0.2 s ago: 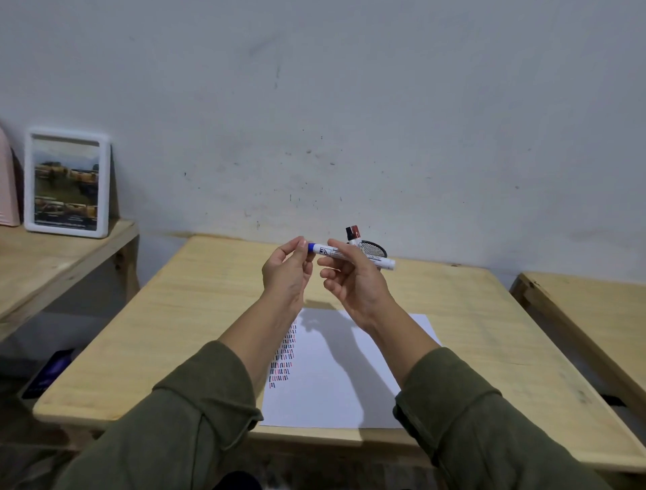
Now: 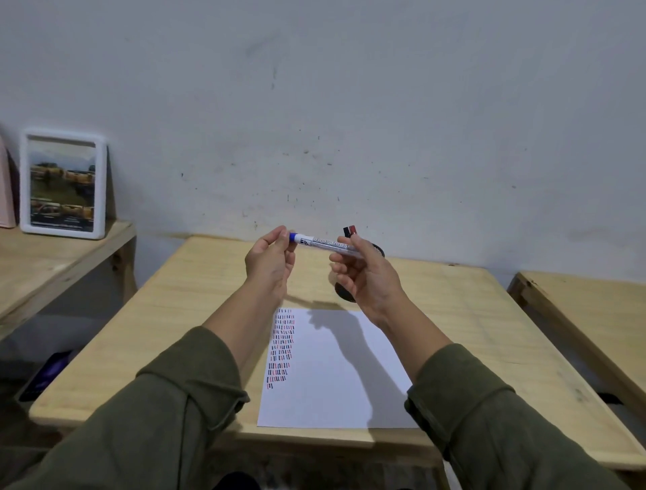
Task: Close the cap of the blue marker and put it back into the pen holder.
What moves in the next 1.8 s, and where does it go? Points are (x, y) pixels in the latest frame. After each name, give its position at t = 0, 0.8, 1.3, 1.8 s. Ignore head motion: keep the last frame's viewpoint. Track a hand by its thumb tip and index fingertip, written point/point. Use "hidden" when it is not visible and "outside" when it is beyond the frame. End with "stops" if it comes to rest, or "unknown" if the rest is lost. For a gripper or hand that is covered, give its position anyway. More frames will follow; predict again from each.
white marker with blue cap: (327, 245) (365, 215) (358, 248) (350, 260)
left hand: (289, 233)/(287, 226) (341, 238)/(341, 228) (353, 254)/(346, 243) (353, 254)/(348, 243)
right hand: (346, 238)/(338, 243) (358, 214)/(359, 213) (352, 247)/(355, 245) (350, 252)/(352, 252)

